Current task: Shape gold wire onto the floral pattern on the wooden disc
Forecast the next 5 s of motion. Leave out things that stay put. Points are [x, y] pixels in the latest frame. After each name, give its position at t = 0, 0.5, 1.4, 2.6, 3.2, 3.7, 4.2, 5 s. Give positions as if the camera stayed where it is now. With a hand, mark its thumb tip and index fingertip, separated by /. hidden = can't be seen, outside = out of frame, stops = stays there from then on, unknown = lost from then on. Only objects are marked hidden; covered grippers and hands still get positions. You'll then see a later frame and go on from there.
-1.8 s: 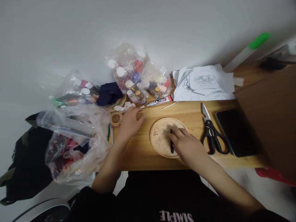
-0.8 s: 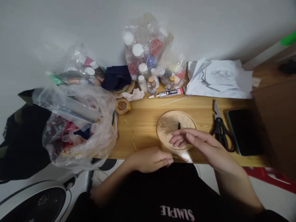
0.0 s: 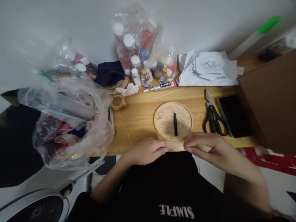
black-handled scissors: [212, 113] [212, 113] [212, 113] [211, 113] [208, 117] [215, 114] [220, 98] [189, 98]
thin gold wire: [176, 148] [179, 145] [177, 131] [161, 118] [155, 118] stops
left hand: [169, 150]/[166, 156] [177, 143]/[177, 148] [174, 130]/[175, 134] [159, 118]/[160, 120] [153, 118]/[154, 120] stops
right hand: [186, 149]/[184, 152] [184, 148]/[180, 151] [181, 130]/[178, 131] [208, 124]/[215, 119] [216, 129]/[205, 128] [218, 118]/[215, 123] [214, 102]/[223, 95] [169, 80]/[177, 100]

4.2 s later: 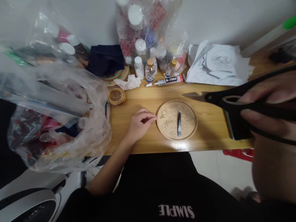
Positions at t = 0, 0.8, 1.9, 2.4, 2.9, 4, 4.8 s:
black-handled scissors: [234, 101] [203, 100] [192, 97] [188, 94] [191, 75] [205, 81] [203, 85]
thin gold wire: [157, 117] [157, 117] [157, 118] [157, 117] [156, 105] [154, 99] [162, 96]
left hand: [156, 117]/[157, 119] [155, 117]/[156, 119] [156, 118]/[157, 119] [156, 117]/[157, 119] [152, 105]/[154, 107] [151, 103]/[154, 102] [165, 97]/[163, 98]
right hand: [231, 106]/[237, 98] [184, 77]/[186, 100] [261, 14]/[196, 79] unknown

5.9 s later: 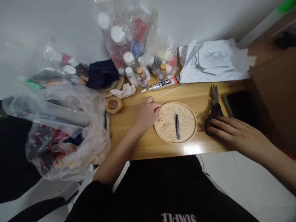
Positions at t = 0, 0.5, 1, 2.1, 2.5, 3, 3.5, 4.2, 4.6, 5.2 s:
black tweezers: [177, 126] [177, 126] [170, 127] [186, 98] [184, 104] [181, 107] [182, 106] [181, 108] [185, 108] [181, 107]
thin gold wire: [162, 105] [154, 101] [153, 105] [155, 103] [164, 107] [164, 107] [163, 107] [161, 106] [162, 108] [163, 109]
left hand: [159, 108]/[163, 109] [151, 104]/[153, 104] [151, 106]/[153, 107] [152, 107]/[154, 105] [160, 114]/[163, 111] [163, 115]/[164, 111] [160, 113]/[162, 111] [158, 109]/[160, 109] [159, 111]/[161, 111] [159, 114]/[160, 114]
right hand: [220, 134]/[208, 130] [209, 130]/[203, 124] [177, 120]/[177, 125] [173, 100]/[178, 96] [173, 106]/[173, 104] [172, 109]/[170, 106] [173, 110]/[170, 105] [172, 113]/[168, 106] [173, 112]/[171, 108] [170, 112]/[168, 107]

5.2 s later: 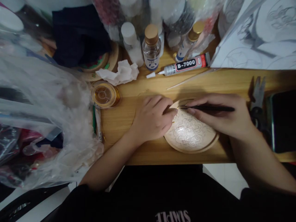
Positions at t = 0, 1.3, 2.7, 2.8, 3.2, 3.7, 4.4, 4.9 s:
black tweezers: [207, 108] [205, 108] [207, 113] [204, 112] [203, 111] [209, 113] [201, 113] [202, 111]
left hand: [171, 115]/[172, 113] [171, 115]/[172, 114] [167, 106]/[173, 107] [167, 106]/[173, 107] [167, 106]/[173, 107] [169, 108]/[173, 108] [170, 109]/[172, 110] [170, 109]/[172, 110]
right hand: [189, 114]/[187, 107] [187, 111]/[185, 108] [188, 116]/[184, 110] [187, 117]/[183, 110] [187, 115]/[181, 109] [188, 117]/[185, 111] [186, 118]/[180, 113] [184, 117]/[180, 112]

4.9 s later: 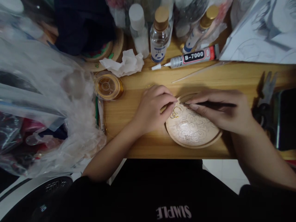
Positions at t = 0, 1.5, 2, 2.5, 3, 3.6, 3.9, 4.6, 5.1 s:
black tweezers: [209, 104] [216, 110] [207, 114] [206, 115] [210, 119] [237, 128] [230, 121] [227, 118] [225, 116]
wooden disc with floral pattern: [194, 120] [194, 120] [194, 120] [194, 120] [194, 121] [186, 142] [181, 138] [182, 133] [182, 133]
thin gold wire: [179, 102] [180, 105] [178, 108] [178, 108] [173, 111] [188, 113] [196, 110] [192, 110] [190, 110]
left hand: [175, 102]/[177, 104] [175, 106]/[176, 109] [174, 105]/[174, 108] [174, 104]/[175, 107] [168, 115]/[166, 110] [182, 115]/[179, 120] [186, 109]/[189, 116] [179, 111]/[188, 111] [184, 113]/[187, 113]
right hand: [190, 110]/[186, 105] [195, 115]/[189, 110] [192, 121]/[186, 117] [193, 119]/[187, 118] [195, 122]/[189, 122] [211, 131]/[206, 130] [207, 126]/[202, 123] [207, 121]/[204, 121] [208, 121]/[204, 118]

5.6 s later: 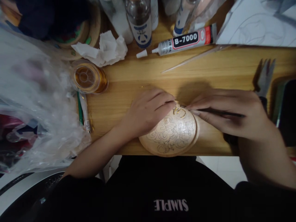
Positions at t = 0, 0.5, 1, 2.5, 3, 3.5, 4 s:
black tweezers: [214, 111] [214, 113] [219, 120] [213, 117] stops
left hand: [172, 108]/[176, 108] [170, 110]/[176, 106] [178, 111]/[176, 112] [172, 109]/[172, 111] stops

